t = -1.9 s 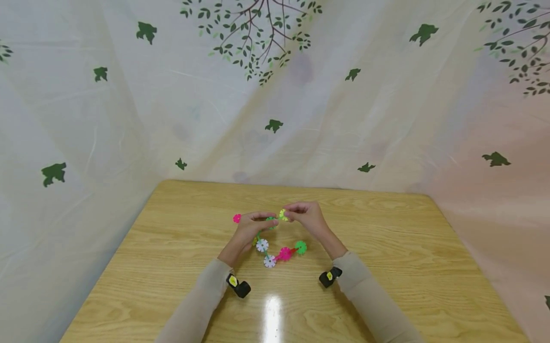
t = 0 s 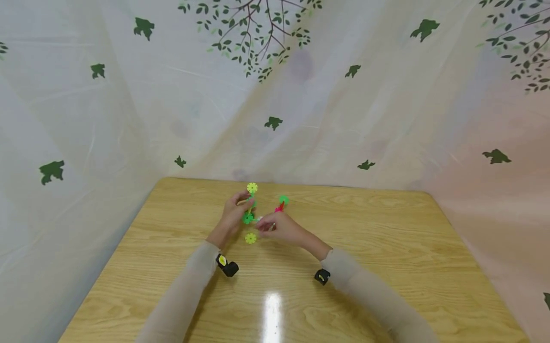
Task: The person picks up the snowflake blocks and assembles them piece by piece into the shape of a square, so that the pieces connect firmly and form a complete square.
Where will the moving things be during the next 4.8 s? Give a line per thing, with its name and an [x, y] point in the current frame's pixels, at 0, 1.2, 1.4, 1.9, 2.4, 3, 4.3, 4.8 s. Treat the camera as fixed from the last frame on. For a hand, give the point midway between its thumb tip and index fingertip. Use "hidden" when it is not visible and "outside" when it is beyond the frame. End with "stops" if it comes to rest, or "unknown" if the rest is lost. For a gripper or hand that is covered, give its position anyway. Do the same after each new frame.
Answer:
multicolored snowflake block assembly: [256, 215] [259, 218] [259, 218] [257, 219] [257, 221] [261, 227] [271, 241] [273, 244]
yellow snowflake block: [250, 238] [265, 246] [268, 245] [273, 242] [271, 218] [263, 204] [269, 213] [272, 214]
left hand: [253, 195] [250, 197] [251, 197] [250, 197] [249, 198] [253, 203] [262, 213] [264, 215]
right hand: [258, 233] [261, 251] [263, 251] [268, 246] [270, 221] [264, 205] [271, 214] [273, 215]

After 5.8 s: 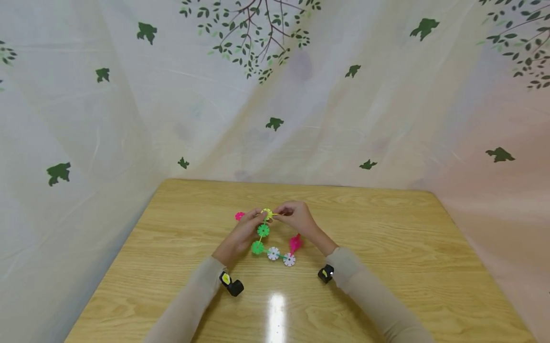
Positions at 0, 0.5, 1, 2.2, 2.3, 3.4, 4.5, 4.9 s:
multicolored snowflake block assembly: [273, 245] [263, 245] [259, 251] [263, 246] [263, 245] [273, 237] [276, 237] [279, 237]
yellow snowflake block: [274, 214] [263, 218] [257, 225] [262, 221] [262, 221] [271, 212] stops
teal green snowflake block: [252, 216] [252, 216] [252, 216] [266, 215] [268, 214] [279, 213] stops
left hand: [268, 214] [257, 217] [251, 223] [255, 220] [256, 218] [268, 211] stops
right hand: [275, 215] [267, 215] [257, 209] [267, 213] [268, 212] [282, 210] stops

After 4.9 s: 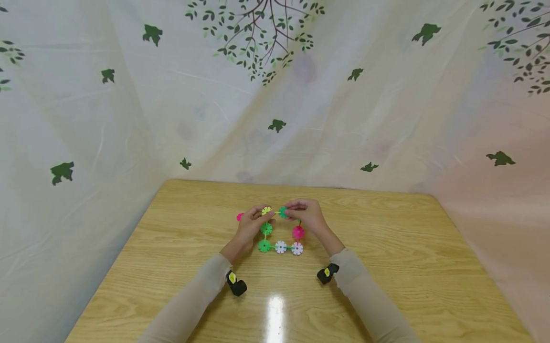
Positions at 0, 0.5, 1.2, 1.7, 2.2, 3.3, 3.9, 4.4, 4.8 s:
multicolored snowflake block assembly: [280, 238] [281, 239] [272, 240] [254, 239] [244, 240] [244, 246] [252, 243] [263, 234] [270, 234]
yellow snowflake block: [275, 212] [275, 214] [266, 216] [250, 215] [242, 216] [243, 222] [250, 218] [254, 210] [256, 211]
teal green snowflake block: [283, 212] [282, 214] [273, 215] [258, 215] [250, 217] [251, 223] [258, 219] [262, 210] [267, 209]
pink snowflake block: [241, 217] [241, 217] [241, 217] [241, 217] [241, 217] [249, 214] [268, 211] [277, 204] [281, 205]
left hand: [273, 209] [274, 212] [265, 215] [249, 214] [239, 216] [243, 220] [252, 217] [256, 211] [262, 211]
right hand: [286, 209] [286, 210] [274, 211] [266, 205] [250, 211] [250, 214] [267, 211] [278, 204] [283, 207]

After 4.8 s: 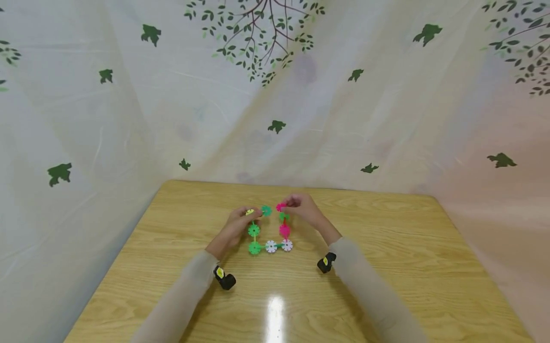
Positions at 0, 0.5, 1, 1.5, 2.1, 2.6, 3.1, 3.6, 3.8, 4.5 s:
teal green snowflake block: [266, 211] [269, 214] [269, 216] stops
pink snowflake block: [281, 207] [280, 212] [278, 214] stops
left hand: [262, 212] [264, 214] [266, 217] [269, 215] [273, 217] stops
right hand: [283, 208] [281, 213] [279, 215] stops

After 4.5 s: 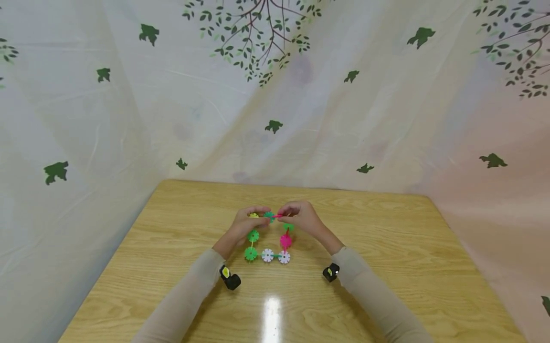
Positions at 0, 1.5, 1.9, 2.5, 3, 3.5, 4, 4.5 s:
right hand: [279, 217] [284, 215] [284, 213] stops

